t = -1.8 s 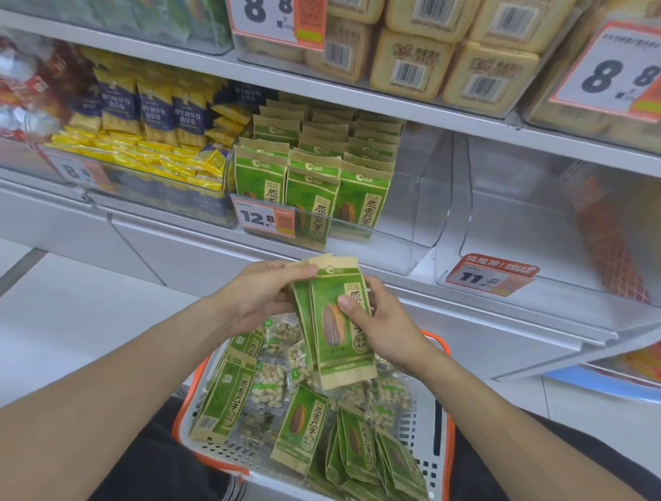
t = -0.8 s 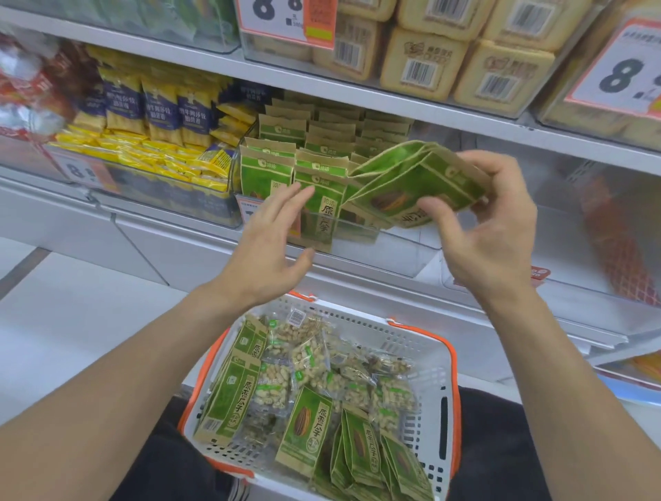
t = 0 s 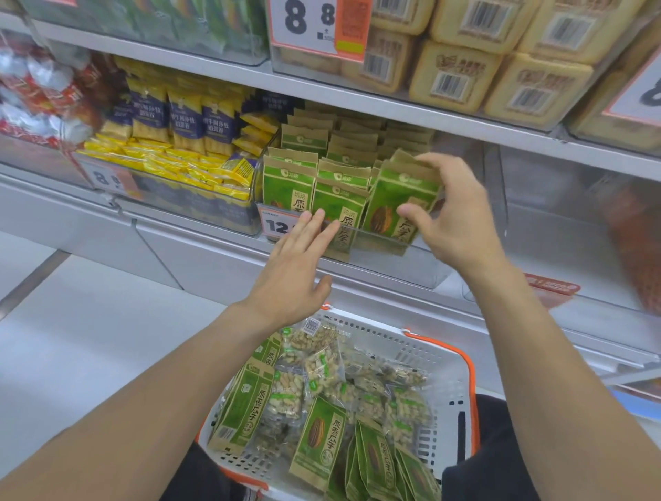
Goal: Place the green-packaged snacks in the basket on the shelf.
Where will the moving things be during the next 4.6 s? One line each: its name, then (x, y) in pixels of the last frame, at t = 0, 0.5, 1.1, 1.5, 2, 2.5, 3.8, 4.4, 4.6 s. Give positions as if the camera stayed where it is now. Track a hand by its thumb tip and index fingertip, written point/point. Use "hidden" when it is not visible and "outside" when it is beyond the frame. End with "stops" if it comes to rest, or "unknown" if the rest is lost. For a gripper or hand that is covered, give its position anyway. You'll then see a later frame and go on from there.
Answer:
green sunflower seed packets (bunch): (401, 204) (397, 230) (410, 225) (404, 228) (387, 227) stops
green sunflower seed packets (pair): (319, 441) (319, 441) (319, 441) (319, 441) (319, 441) (319, 441) (310, 437) (321, 439) (345, 388)
left hand: (330, 273)/(335, 218) (329, 275)/(333, 225) (329, 276)/(332, 233) (329, 276)/(331, 236) (331, 277)/(331, 240) (327, 271)/(333, 242) (291, 420)/(284, 415) (310, 437)/(306, 430) (331, 389)/(306, 371)
right hand: (400, 209)/(417, 161) (404, 201)/(402, 186) (430, 174)/(426, 182) (414, 182)/(436, 173) (396, 195)/(419, 196) (401, 208)/(427, 189) (309, 438)/(340, 434) (346, 453)/(345, 428) (373, 403)/(376, 375)

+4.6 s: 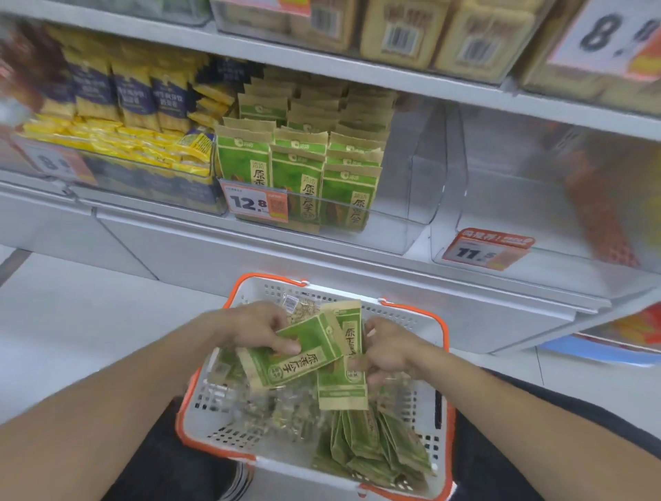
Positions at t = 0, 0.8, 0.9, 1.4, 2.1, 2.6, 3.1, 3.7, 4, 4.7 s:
green sunflower seed packets (pair): (318, 353) (345, 283) (348, 287) (367, 275) (443, 188) (435, 177) (403, 181) (407, 163) (415, 144) (413, 122)
left hand: (306, 356)/(283, 344) (349, 287)/(337, 269) (342, 293)/(343, 270) (358, 291)/(348, 247) (347, 225)/(343, 178) (339, 220)/(354, 160) (327, 214)/(340, 155) (310, 219)/(320, 155) (317, 217)/(323, 151) (318, 215)/(325, 152)
right hand: (349, 367)/(352, 341) (349, 289)/(350, 270) (347, 302)/(353, 273) (381, 280)/(378, 264) (437, 213)/(468, 172) (428, 192)/(456, 155) (400, 190)/(409, 162) (413, 163)/(419, 130) (409, 142)/(423, 104) (409, 130)/(422, 94)

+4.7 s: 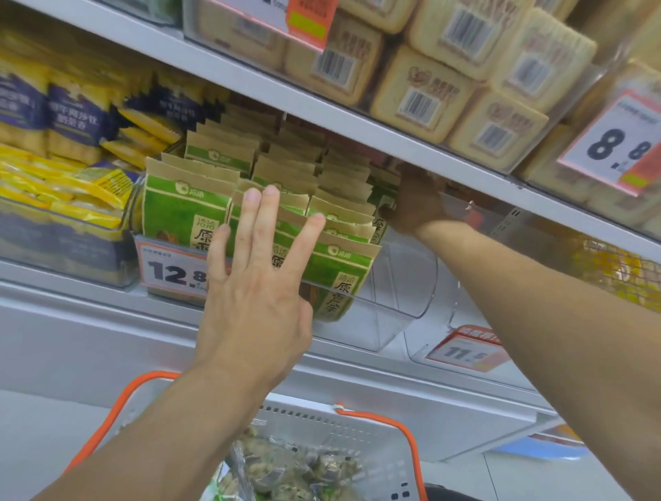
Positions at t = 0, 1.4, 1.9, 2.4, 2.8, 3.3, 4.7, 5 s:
green sunflower seed packets (pair): (383, 201) (359, 258) stops
left hand: (288, 298)/(309, 217) outside outside outside outside outside outside outside/(414, 475)
right hand: (381, 208)/(393, 175) outside outside outside outside outside outside (436, 490)/(432, 445)

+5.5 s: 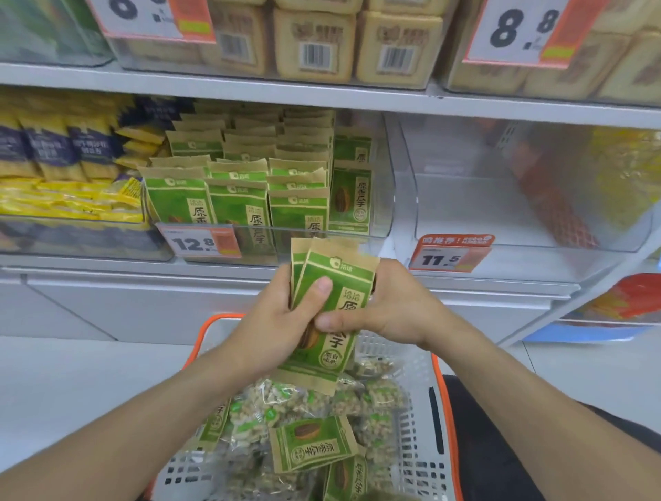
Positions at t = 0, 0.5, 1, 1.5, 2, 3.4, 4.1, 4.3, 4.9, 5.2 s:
green sunflower seed packets (stack): (325, 315) (322, 291) (381, 175) (367, 190) (357, 182) (352, 229) (358, 208) (357, 198) (356, 158) (356, 159)
left hand: (326, 282)/(324, 270) (317, 256)/(313, 249) (289, 257)/(291, 203) (281, 257)/(279, 196) (284, 257)/(283, 195) (283, 260)/(286, 202) (285, 263)/(288, 205) stops
right hand: (323, 326)/(319, 278) (324, 311)/(343, 252) (382, 188)/(411, 142) (367, 186)/(390, 149) (358, 186)/(378, 160) (349, 233)/(363, 192) (345, 221)/(356, 174) (345, 187)/(351, 130) (354, 168)/(362, 106) (350, 177)/(356, 106)

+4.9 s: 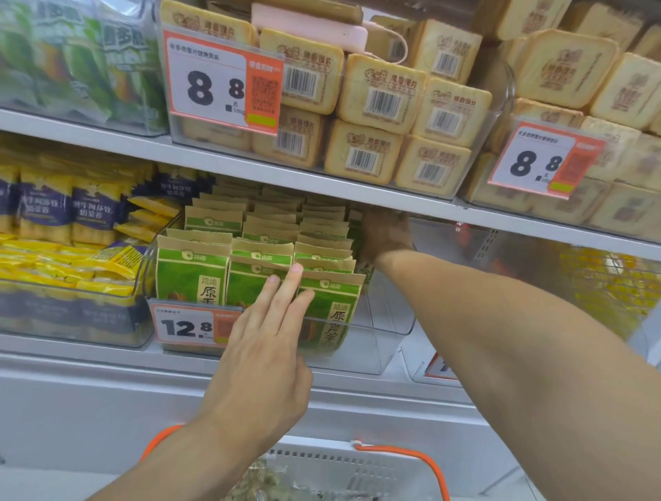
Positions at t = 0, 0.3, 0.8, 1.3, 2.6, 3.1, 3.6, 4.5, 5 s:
green sunflower seed packets (stack): (360, 253) (361, 254) (370, 258) (367, 275) (371, 314) (385, 301) (448, 308) (337, 425) (336, 420)
left hand: (301, 360)/(314, 290) (299, 359)/(313, 292) (299, 368)/(313, 301) (302, 379)/(316, 310) (303, 382)/(319, 320) (306, 359)/(317, 312) (445, 397)/(390, 249) (339, 465)/(333, 405) (336, 461)/(330, 402)
right hand: (359, 263)/(369, 209) (355, 271)/(363, 209) (356, 270)/(357, 213) (359, 276)/(347, 229) (372, 301)/(360, 267) (382, 318)/(395, 288) (477, 350)/(472, 255) (348, 284)/(343, 237) (345, 280)/(347, 259)

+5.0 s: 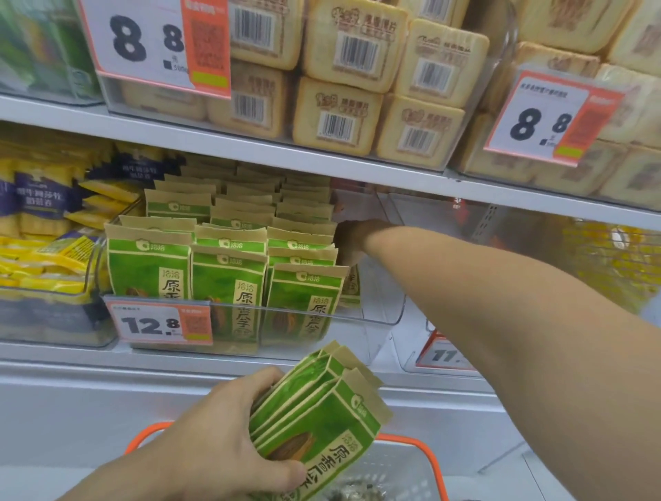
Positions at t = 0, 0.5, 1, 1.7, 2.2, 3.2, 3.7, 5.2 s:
green sunflower seed packets (pair): (349, 274) (353, 278) (385, 261) (358, 415) (356, 400) (354, 275) (361, 283) (352, 274)
green sunflower seed packets (stack): (315, 421) (318, 413) (338, 374) (296, 348) (326, 306) (346, 222) (365, 222) (351, 226)
left hand: (313, 468)/(309, 402) (318, 459)/(310, 389) (333, 434)/(323, 350) (341, 410)/(319, 342) (348, 375)/(336, 316) (300, 336)/(294, 257) (356, 267)/(343, 192) (335, 265)/(329, 230)
right hand: (332, 265)/(335, 243) (337, 287)/(331, 236) (384, 271)/(383, 250) (374, 367)/(384, 319) (359, 380)/(327, 339) (351, 286)/(384, 213) (351, 297)/(372, 211) (347, 282)/(337, 207)

